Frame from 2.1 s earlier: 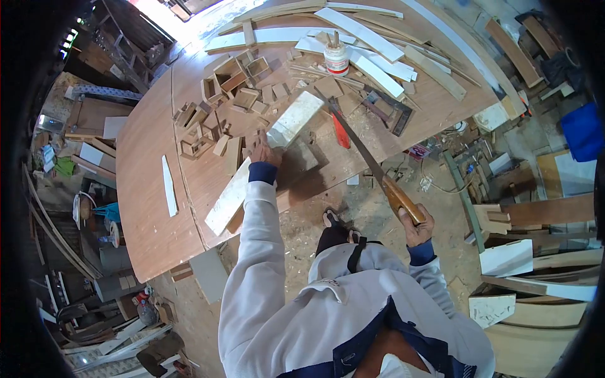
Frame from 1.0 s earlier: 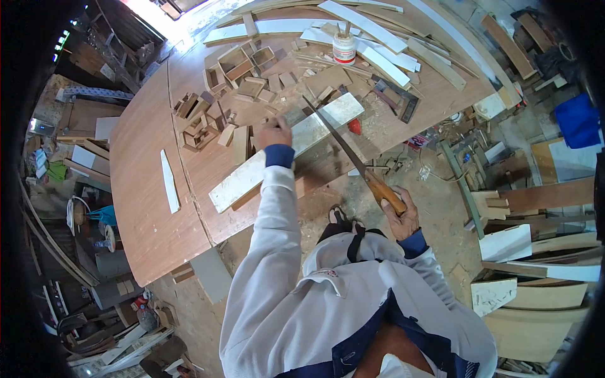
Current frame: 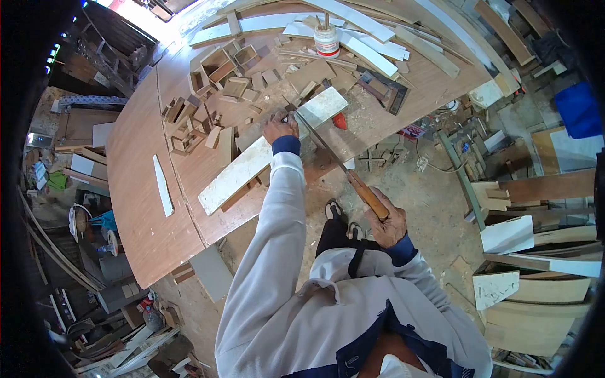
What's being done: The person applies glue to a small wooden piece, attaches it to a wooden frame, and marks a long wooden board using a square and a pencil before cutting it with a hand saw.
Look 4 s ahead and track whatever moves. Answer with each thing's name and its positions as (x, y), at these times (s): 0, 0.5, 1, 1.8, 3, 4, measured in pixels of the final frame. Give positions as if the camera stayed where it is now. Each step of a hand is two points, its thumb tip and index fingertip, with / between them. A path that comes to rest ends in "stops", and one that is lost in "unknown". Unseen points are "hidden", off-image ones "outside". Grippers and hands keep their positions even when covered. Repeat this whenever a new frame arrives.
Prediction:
hand saw with wooden handle: (339, 163) (342, 164) (337, 162) (335, 156) (326, 145) (323, 146)
right hand: (367, 208)/(373, 188) (371, 210)/(376, 189) (367, 207)/(372, 185) (365, 196)/(368, 176) (355, 185)/(359, 165) (349, 184)/(354, 164)

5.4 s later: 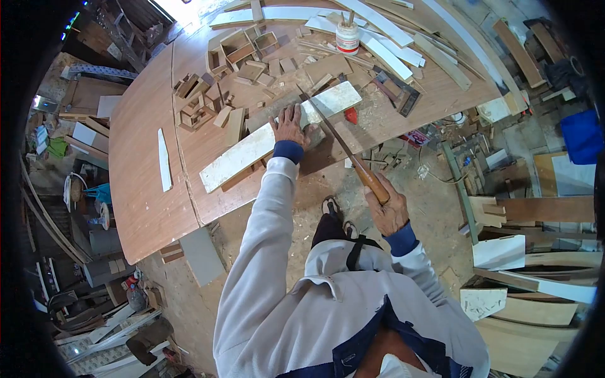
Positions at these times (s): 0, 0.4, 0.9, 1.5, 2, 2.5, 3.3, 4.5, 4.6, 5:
hand saw with wooden handle: (345, 148) (346, 155) (340, 149) (348, 154) (352, 159) (351, 163) (348, 159) stops
left hand: (314, 126)/(297, 104) (315, 127)/(301, 106) (313, 128)/(300, 106) (312, 127)/(300, 106) (314, 120)/(296, 104) (307, 109)/(295, 104) (306, 104)/(291, 102) stops
right hand: (369, 192)/(375, 173) (372, 204)/(377, 184) (360, 193)/(366, 172) (372, 199)/(379, 176) (373, 203)/(379, 186) (373, 209)/(379, 192) (363, 209)/(371, 186) (372, 201)/(377, 185) (372, 202)/(376, 187) (368, 198)/(374, 183)

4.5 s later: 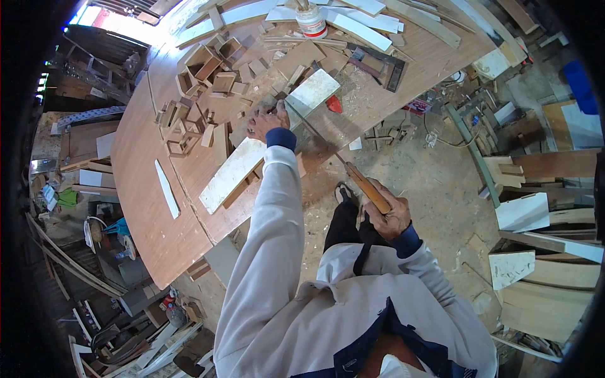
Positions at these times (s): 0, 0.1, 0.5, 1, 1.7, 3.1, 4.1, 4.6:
hand saw with wooden handle: (337, 156) (338, 157) (334, 155) (329, 148) stops
right hand: (366, 201)/(369, 182) (366, 202)/(370, 184) (361, 198)/(366, 180) (360, 191)/(364, 168) (355, 195)/(361, 169) (359, 187)/(360, 166) (358, 193)/(363, 169) (353, 187)/(356, 164)

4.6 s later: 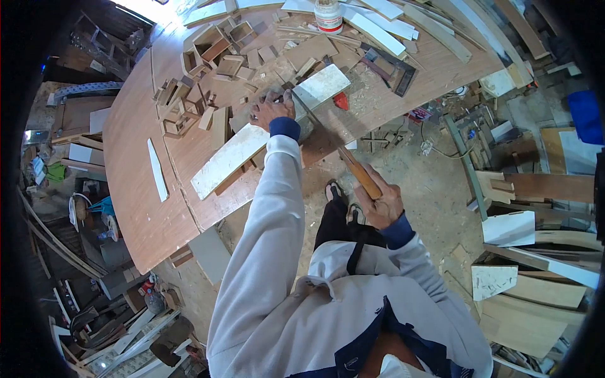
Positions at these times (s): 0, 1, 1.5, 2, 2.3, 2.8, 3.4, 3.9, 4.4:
hand saw with wooden handle: (334, 143) (330, 138) (323, 134) (336, 156) (339, 157) (332, 147) (339, 151) (338, 156) (333, 147)
left hand: (289, 93)/(275, 94) (290, 94)/(276, 95) (298, 118)/(278, 99) stops
right hand: (357, 185)/(363, 162) (352, 183)/(359, 159) (349, 180)/(354, 155) (363, 205)/(369, 180) (367, 203)/(375, 176) (365, 194)/(367, 169) (372, 200)/(378, 177) (370, 202)/(376, 180) (364, 198)/(370, 171)

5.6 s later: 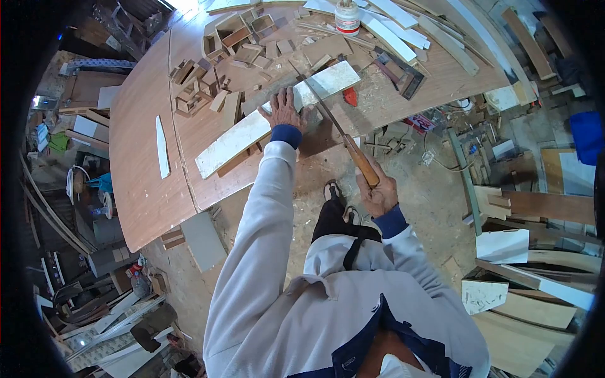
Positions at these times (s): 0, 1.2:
right hand: (360, 176)/(367, 153) (365, 183)/(372, 167)

